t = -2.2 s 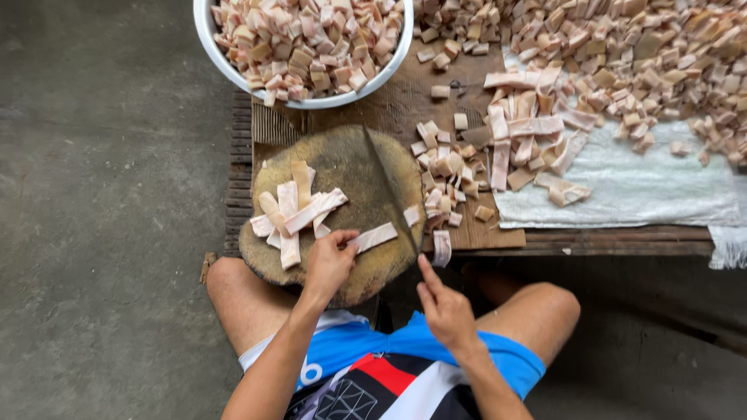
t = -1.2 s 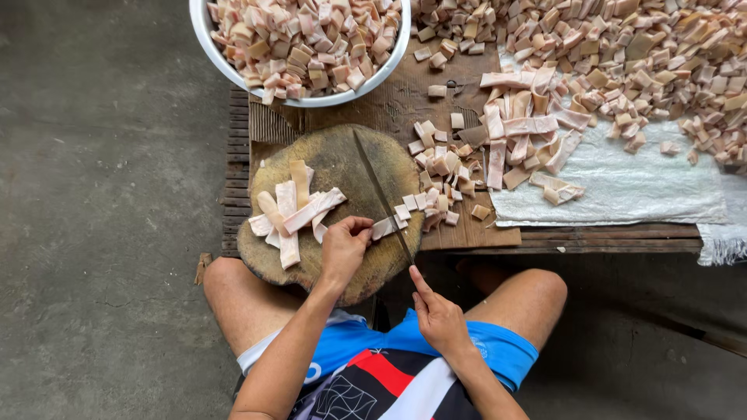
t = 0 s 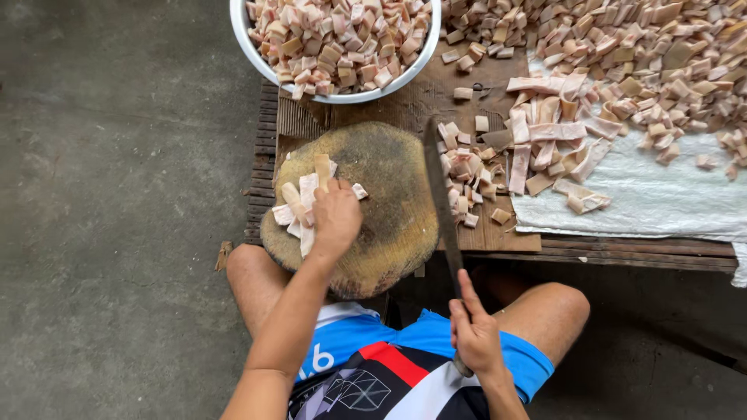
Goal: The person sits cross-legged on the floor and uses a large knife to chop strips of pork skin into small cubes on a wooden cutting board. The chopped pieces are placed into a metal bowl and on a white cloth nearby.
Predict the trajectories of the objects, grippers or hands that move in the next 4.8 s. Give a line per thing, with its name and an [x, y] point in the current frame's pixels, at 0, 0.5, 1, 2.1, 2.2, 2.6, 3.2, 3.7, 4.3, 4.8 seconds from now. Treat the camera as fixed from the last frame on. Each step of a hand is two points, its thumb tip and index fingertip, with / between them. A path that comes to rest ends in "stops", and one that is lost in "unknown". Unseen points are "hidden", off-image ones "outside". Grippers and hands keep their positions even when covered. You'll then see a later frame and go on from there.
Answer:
large machete knife: [445, 216] [427, 220] [426, 218] [409, 214] [417, 214] [401, 217] [399, 222] [498, 200] [434, 225] [441, 197]
pale pink pork skin strip: [327, 201] [300, 178] [391, 209] [394, 219] [393, 218] [394, 218] [389, 217] [443, 193] hidden hidden
tan-backed pork skin strip: [322, 171] [322, 171] [322, 171] [322, 171] [322, 171] [322, 171] [322, 171] [322, 171] [342, 184] [393, 207]
left hand: [349, 202]/[344, 182] [301, 184]/[290, 153] [379, 210]/[381, 195] [367, 222]/[367, 215] [367, 223]/[369, 216] [367, 222]/[369, 215] [371, 216]/[372, 212] [440, 186]/[437, 156] [332, 175]/[328, 164] [371, 220]/[369, 211]
right hand: [454, 307]/[464, 273] [441, 303]/[447, 272] [440, 305]/[448, 272] [429, 298]/[429, 267] [436, 301]/[440, 269] [423, 303]/[425, 271] [424, 310]/[428, 275] [491, 305]/[508, 271] [449, 310]/[456, 279] [457, 311]/[468, 275]

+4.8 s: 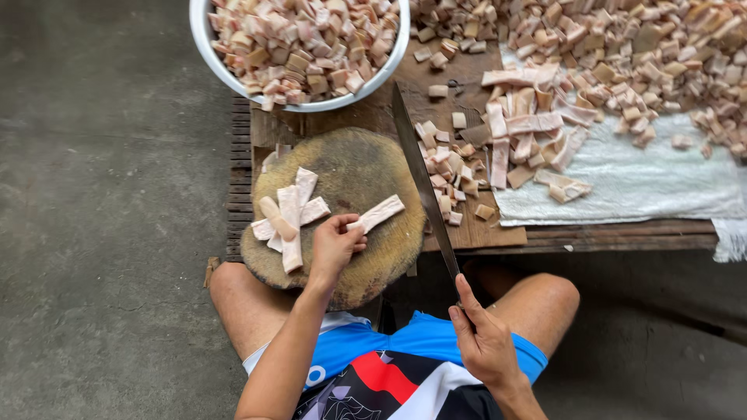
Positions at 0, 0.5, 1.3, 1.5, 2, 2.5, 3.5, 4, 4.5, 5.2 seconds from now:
large machete knife: [430, 198] [414, 209] [401, 221] [402, 226] [385, 230] [478, 207] [430, 229] [365, 249] [440, 206] [426, 179]
long white pork skin strip: [289, 228] [289, 228] [289, 228] [289, 228] [289, 228] [289, 228] [370, 211] [289, 230] [386, 228] [385, 224]
left hand: [362, 225]/[359, 216] [355, 226]/[355, 220] [359, 225]/[357, 219] [357, 220]/[357, 214] [363, 223]/[355, 211] [384, 169]/[382, 152] [343, 217]/[338, 212] [285, 227]/[284, 220] [355, 235]/[353, 232] [357, 240]/[356, 238]
right hand: [453, 313]/[461, 276] [444, 302]/[446, 267] [428, 315]/[431, 287] [433, 313]/[435, 279] [420, 317]/[423, 282] [478, 322]/[494, 283] [448, 317]/[454, 281] [405, 327]/[403, 290] [460, 318]/[471, 278] [455, 307]/[463, 274]

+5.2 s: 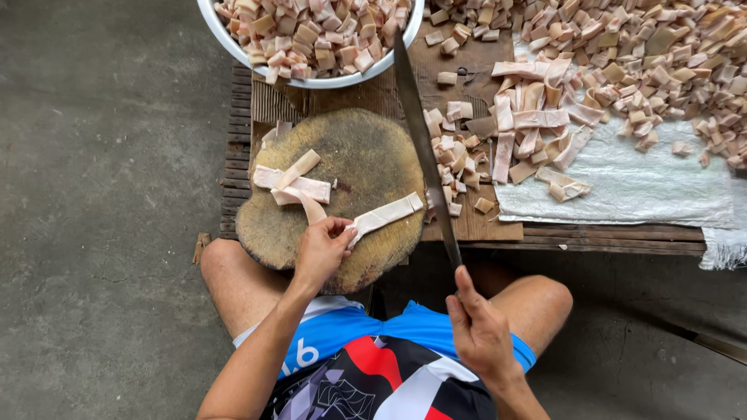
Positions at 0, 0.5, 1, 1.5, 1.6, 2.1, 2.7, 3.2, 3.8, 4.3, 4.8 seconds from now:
large machete knife: [430, 173] [434, 173] [421, 187] [400, 196] [407, 176] [411, 169] [457, 175] [409, 222] [426, 207] [405, 174] [404, 172]
long white pork skin strip: [383, 216] [381, 221] [380, 224] [379, 218] [380, 214] [376, 219] [423, 183] hidden hidden hidden hidden
curved pork skin strip: [307, 203] [307, 203] [307, 203] [307, 203] [307, 203] [307, 203] [307, 203] [323, 228] [383, 237] [376, 231] [360, 228]
left hand: [354, 231]/[352, 229] [359, 232]/[357, 224] [362, 224]/[358, 215] [364, 223]/[360, 213] [364, 223]/[359, 212] [367, 222]/[361, 211] [415, 192]/[413, 172] [313, 215]/[323, 194] [372, 233]/[371, 233] [357, 235]/[355, 225] [353, 238]/[344, 221]
right hand: [451, 303]/[462, 270] [453, 295]/[464, 261] [443, 300]/[452, 265] [427, 294]/[434, 257] [433, 300]/[441, 265] [438, 298]/[446, 261] [457, 296]/[473, 261] [424, 304]/[441, 268] [441, 303]/[454, 269] [435, 314]/[451, 290] [438, 314]/[448, 281]

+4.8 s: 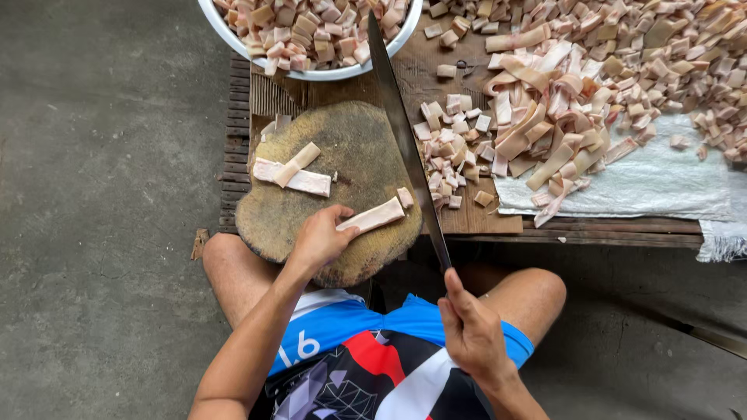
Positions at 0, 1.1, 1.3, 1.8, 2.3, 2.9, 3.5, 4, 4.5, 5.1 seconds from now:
large machete knife: [411, 163] [413, 162] [379, 204] [383, 201] [396, 179] [474, 163] [416, 208] [413, 209] [417, 160] [419, 170]
curved pork skin strip: [372, 217] [364, 217] [367, 219] [374, 218] [366, 216] [424, 165] hidden hidden hidden hidden
wide white pork skin strip: [293, 177] [293, 177] [293, 177] [293, 177] [293, 177] [293, 177] [313, 183] [361, 169] [382, 218] [376, 221]
left hand: [357, 229]/[347, 213] [355, 227]/[348, 223] [356, 227]/[351, 220] [365, 224]/[361, 217] [364, 221]/[355, 211] [439, 166]/[430, 141] [319, 188]/[322, 184] [317, 174]/[330, 164] [353, 234]/[347, 211] [353, 230]/[348, 218]
right hand: [443, 305]/[454, 272] [445, 304]/[455, 269] [411, 287]/[409, 255] [413, 298]/[415, 268] [427, 309]/[435, 282] [470, 291]/[486, 257] [432, 294]/[437, 261] [430, 293]/[438, 259] [446, 314]/[464, 288] [443, 306]/[455, 276]

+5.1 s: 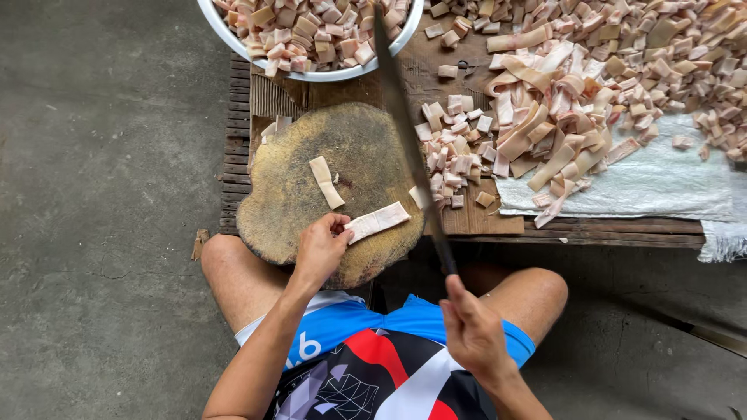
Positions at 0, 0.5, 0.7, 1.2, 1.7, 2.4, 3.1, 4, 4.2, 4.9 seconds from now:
large machete knife: [418, 169] [417, 160] [386, 199] [379, 199] [373, 195] [413, 198] [380, 199] [383, 186] [360, 218] [551, 189]
short tan pork skin strip: [326, 183] [326, 183] [326, 183] [326, 183] [326, 183] [333, 166] [351, 208] [346, 199] [349, 201] [461, 126]
left hand: [351, 230]/[346, 218] [354, 225]/[351, 216] [357, 227]/[356, 219] [360, 220]/[360, 213] [362, 216]/[354, 203] [350, 181]/[327, 166] [341, 226]/[334, 210] [340, 220]/[331, 210] [339, 219]/[328, 211] [455, 160]/[447, 133]
right hand: [444, 306]/[455, 276] [442, 299]/[454, 266] [413, 284]/[413, 254] [408, 283]/[407, 253] [405, 291]/[405, 258] [437, 294]/[446, 259] [415, 300]/[418, 268] [424, 303]/[426, 269] [404, 300]/[400, 267] [535, 283]/[554, 254]

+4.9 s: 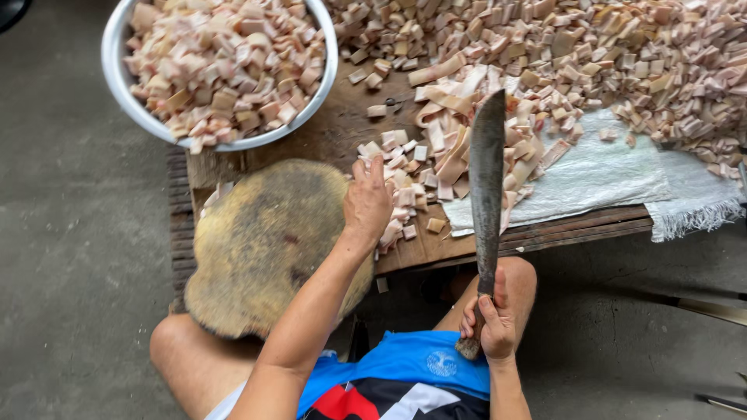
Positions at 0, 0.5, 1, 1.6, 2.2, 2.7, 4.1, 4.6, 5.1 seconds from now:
large machete knife: [487, 204] [549, 191] [568, 187] [423, 202] [369, 225] [387, 217] [348, 229] [366, 225] [373, 219]
handful of pork skin strips: [449, 107] [470, 105] [484, 85] [269, 252] [257, 248] stops
long thin pork skin strip: hidden hidden hidden hidden [332, 246] [332, 227] stops
left hand: [391, 188]/[378, 163] [482, 144]/[481, 110] [494, 105]/[497, 86] [299, 265]/[271, 231] [324, 250]/[301, 249] [335, 227]/[344, 227] [300, 237]/[298, 231] [310, 234]/[309, 226] [311, 232]/[310, 224]
right hand: [486, 301]/[499, 269] [529, 274]/[541, 248] [546, 271]/[559, 244] [443, 291]/[451, 254] [394, 295]/[399, 256] [408, 299]/[416, 261] [397, 325]/[393, 293] [404, 340]/[407, 305] [409, 349]/[418, 314]

